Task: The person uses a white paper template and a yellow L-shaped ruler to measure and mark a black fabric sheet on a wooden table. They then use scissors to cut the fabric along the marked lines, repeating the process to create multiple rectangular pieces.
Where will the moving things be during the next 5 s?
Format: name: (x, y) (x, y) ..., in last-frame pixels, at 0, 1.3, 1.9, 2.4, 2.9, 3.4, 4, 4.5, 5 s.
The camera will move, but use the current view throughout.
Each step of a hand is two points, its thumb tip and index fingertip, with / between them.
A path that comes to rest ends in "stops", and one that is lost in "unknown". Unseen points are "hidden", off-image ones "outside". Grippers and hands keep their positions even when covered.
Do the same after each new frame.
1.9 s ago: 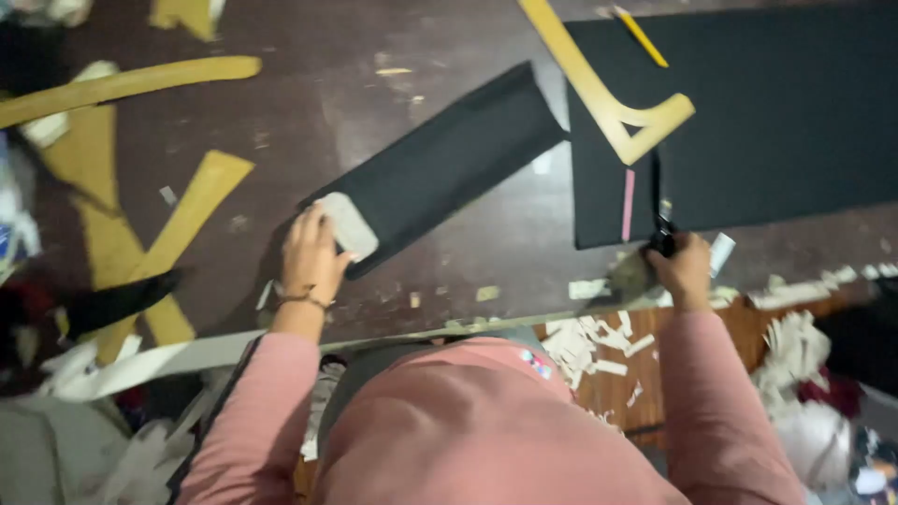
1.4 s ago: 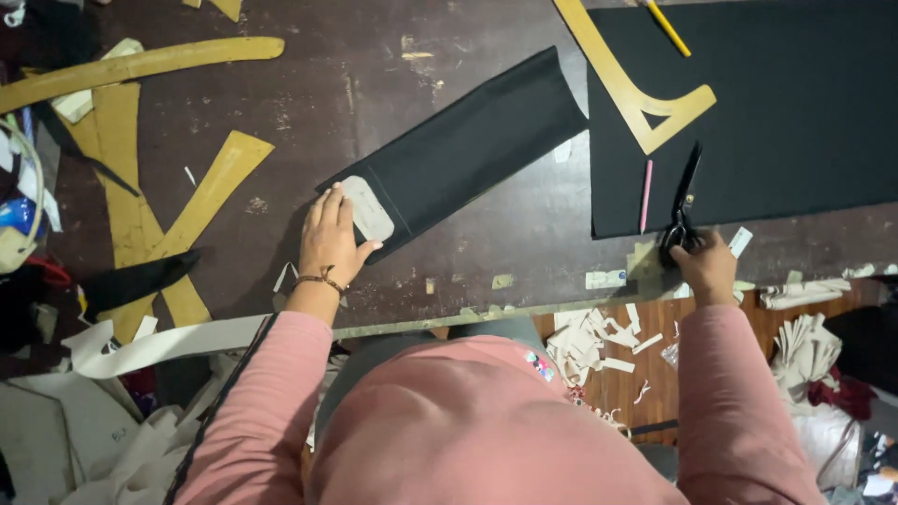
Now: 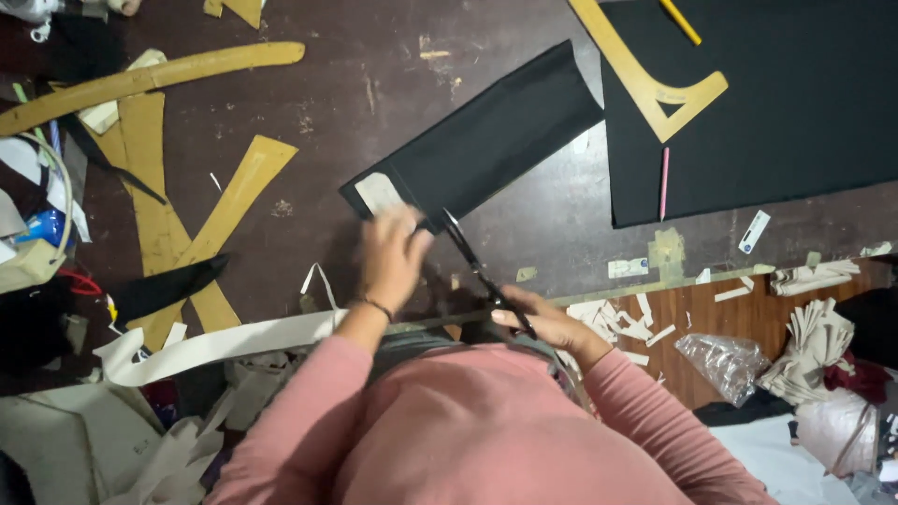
black-handled scissors: (481, 274) (460, 264) (453, 255) (453, 251) (447, 242) (446, 239) (431, 218) (425, 209) (438, 142)
long folded black fabric strip: (480, 140) (480, 140) (480, 140) (480, 140) (480, 140) (480, 140) (480, 140) (480, 140) (509, 94)
left hand: (432, 229)/(417, 219) (405, 239)/(376, 188) (405, 240)/(389, 188) (405, 239)/(397, 191) (406, 239)/(398, 192) (404, 238)/(397, 191) (406, 240)/(397, 192) (406, 240)/(396, 192) (415, 242)/(387, 205)
right hand: (483, 312)/(486, 310) (450, 300)/(476, 303) (442, 286)/(468, 294) (441, 281)/(464, 288) (437, 274)/(462, 285) (435, 269)/(463, 283) (419, 245)/(448, 262) (411, 238)/(441, 251) (437, 178)/(468, 170)

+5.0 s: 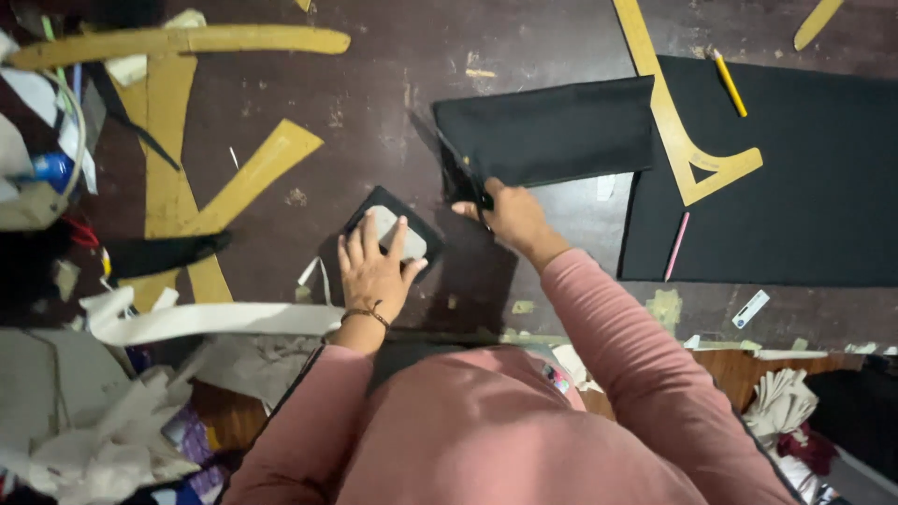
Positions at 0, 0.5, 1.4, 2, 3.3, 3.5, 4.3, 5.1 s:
black-handled scissors: (467, 171) (507, 298) (441, 352) (438, 334) (500, 325) (505, 330) (471, 312) (470, 313)
white paper template: (394, 234) (419, 255) (433, 280) (435, 278) (419, 259) (426, 246) (402, 252) (402, 252)
small black fabric rectangle: (394, 236) (406, 249) (422, 272) (424, 270) (419, 259) (427, 252) (401, 249) (402, 252)
left hand: (423, 264)/(404, 222) (415, 258)/(431, 241) (433, 276)/(450, 260) (435, 275)/(450, 256) (431, 272)/(451, 266) (433, 288)/(456, 274) (360, 263)/(349, 260) (362, 267)/(358, 268)
right hand: (459, 208)/(490, 204) (506, 328)/(511, 343) (442, 387)/(425, 389) (451, 357)/(418, 370) (493, 343)/(475, 356) (491, 352)/(478, 367) (455, 343)/(472, 353) (455, 347)/(475, 355)

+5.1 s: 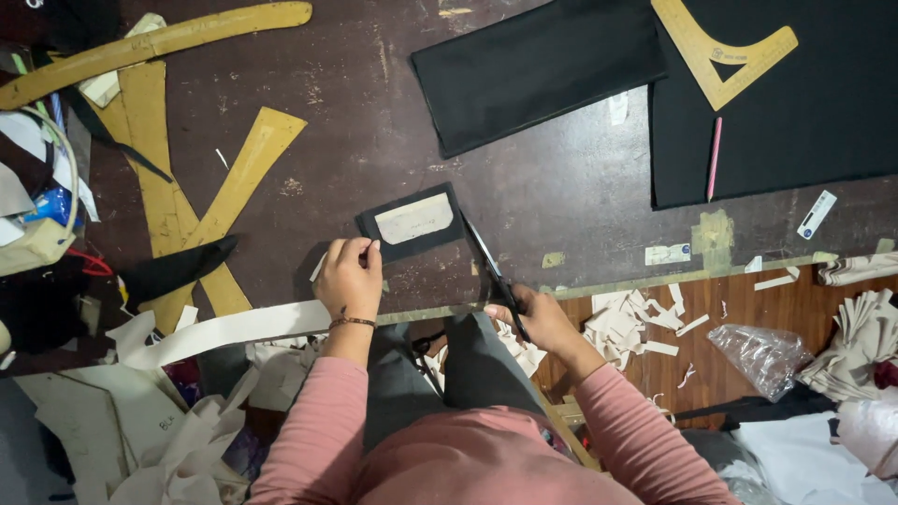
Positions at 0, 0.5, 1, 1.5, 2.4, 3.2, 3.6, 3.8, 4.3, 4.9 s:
black-handled scissors: (495, 274) (494, 276) (480, 276) (477, 267) (496, 315) (463, 305) (463, 308) (462, 300) (464, 289) (469, 281)
white paper template: (414, 219) (414, 219) (414, 219) (414, 219) (424, 220) (436, 240) stops
small black fabric rectangle: (411, 223) (405, 227) (401, 228) (399, 228) (411, 224) (420, 241) stops
left hand: (373, 247)/(368, 249) (364, 249)/(360, 250) (365, 250)/(359, 250) (362, 250)/(358, 251) (422, 231)/(428, 193) (437, 251)/(446, 211) (436, 252)/(446, 217) stops
right hand: (486, 311)/(509, 318) (480, 314)/(505, 320) (482, 321)/(505, 325) (471, 298)/(493, 313) (515, 339)/(502, 359) (490, 334)/(460, 351) (475, 339)/(460, 354) (479, 327)/(457, 342) (475, 319)/(465, 338) (470, 308)/(468, 329)

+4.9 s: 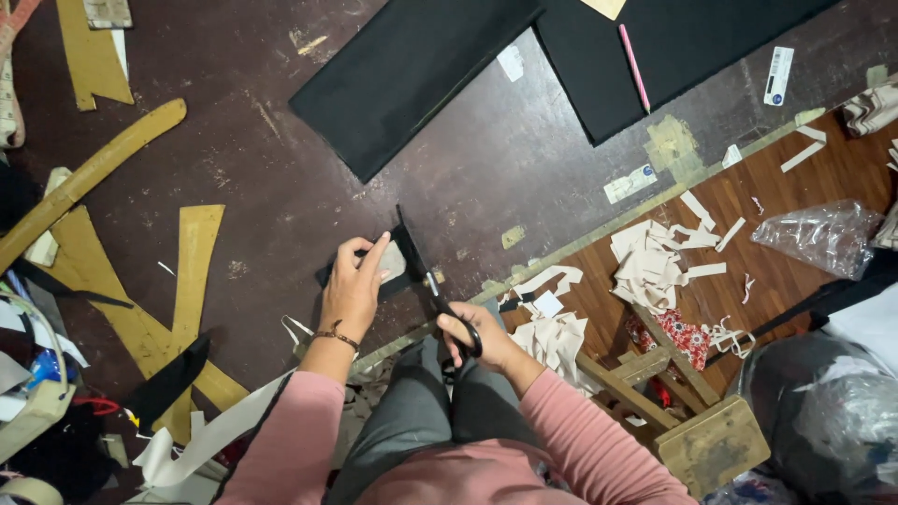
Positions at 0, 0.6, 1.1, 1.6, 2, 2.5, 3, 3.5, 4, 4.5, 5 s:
black-handled scissors: (432, 288) (491, 269) (519, 224) (624, 130) (626, 88) stops
white paper template: (382, 264) (377, 258) (356, 234) (240, 57) (178, 54) (170, 56) (176, 61) (160, 72) (333, 208) (326, 215) (323, 213)
long folded black fabric strip: (413, 67) (413, 67) (413, 67) (413, 67) (413, 67) (405, 71) (425, 170) stops
small black fabric rectangle: (368, 271) (372, 261) (361, 237) (253, 54) (207, 55) stops
thin black fabric sliver: (404, 224) (478, 201) (521, 185) stops
left hand: (383, 274)/(386, 237) (382, 266)/(372, 233) (354, 230)/(336, 211) (228, 37)/(186, 52) (192, 62)/(118, 18) (380, 146)/(355, 92) (227, 79)/(197, 95) (203, 107)/(185, 109) (341, 234)/(328, 229) stops
right hand: (435, 315)/(443, 336) (469, 291)/(473, 300) (512, 267)/(546, 275) (585, 156)/(610, 180) (574, 132)/(612, 136) (464, 85)/(444, 55) (474, 181)/(469, 153) (411, 152)/(407, 137) (375, 213)/(378, 206) (365, 222)/(370, 209) (363, 221)/(369, 210)

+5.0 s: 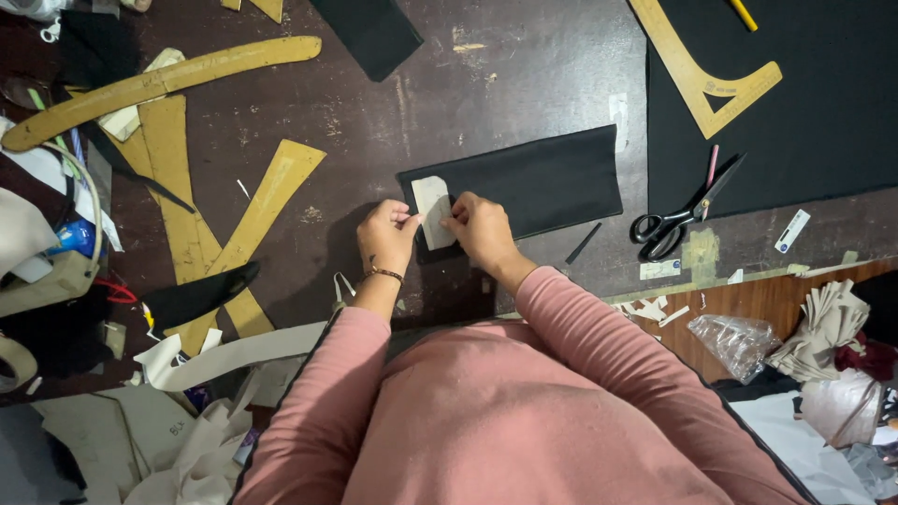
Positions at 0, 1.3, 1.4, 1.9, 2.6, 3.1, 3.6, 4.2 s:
yellow L-shaped ruler: (671, 53) (671, 53) (671, 53) (671, 53) (663, 41) (561, 155) (482, 181) (477, 190)
yellow pencil: (741, 11) (741, 11) (741, 11) (741, 11) (701, 39) (586, 182) (506, 282) (496, 282)
left hand: (420, 218)/(407, 210) (426, 224)/(419, 188) stops
right hand: (448, 223)/(456, 214) (450, 221)/(460, 212) (452, 216)/(462, 206) (740, 42)/(730, 23) (665, 84)/(692, 51) (567, 188)/(573, 167) (488, 301)/(510, 256) (485, 303)/(495, 257)

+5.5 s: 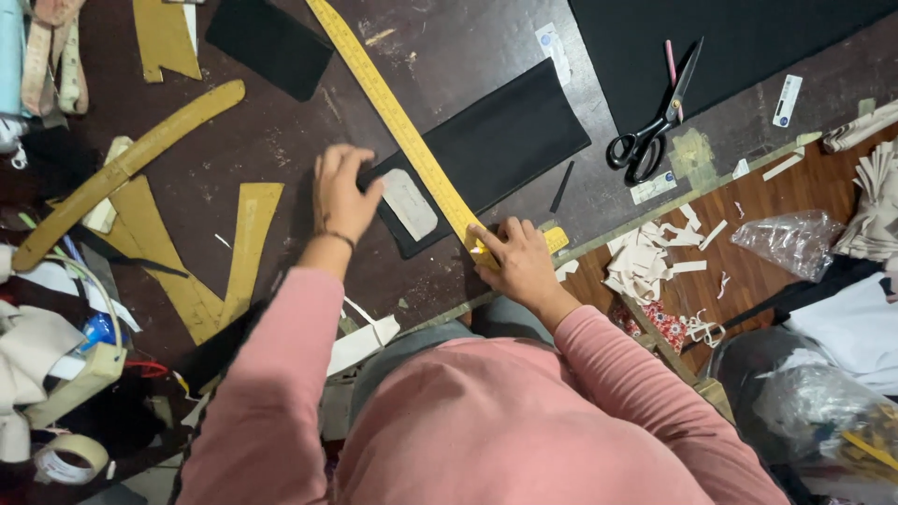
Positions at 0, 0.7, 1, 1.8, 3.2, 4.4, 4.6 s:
yellow pencil: (480, 251) (480, 251) (481, 250) (480, 250) (480, 249) (480, 246) (467, 232)
left hand: (380, 185)/(372, 159) (396, 211)/(384, 179) (370, 159)/(397, 124) (405, 224)/(386, 189) (370, 162)/(395, 131) (404, 149)/(398, 120) (407, 149)/(399, 120)
right hand: (479, 272)/(472, 228) (480, 272)/(472, 227) (479, 273)/(473, 227) (479, 274)/(474, 227) (480, 272)/(474, 227) (479, 270)/(473, 225) (479, 248)/(471, 215)

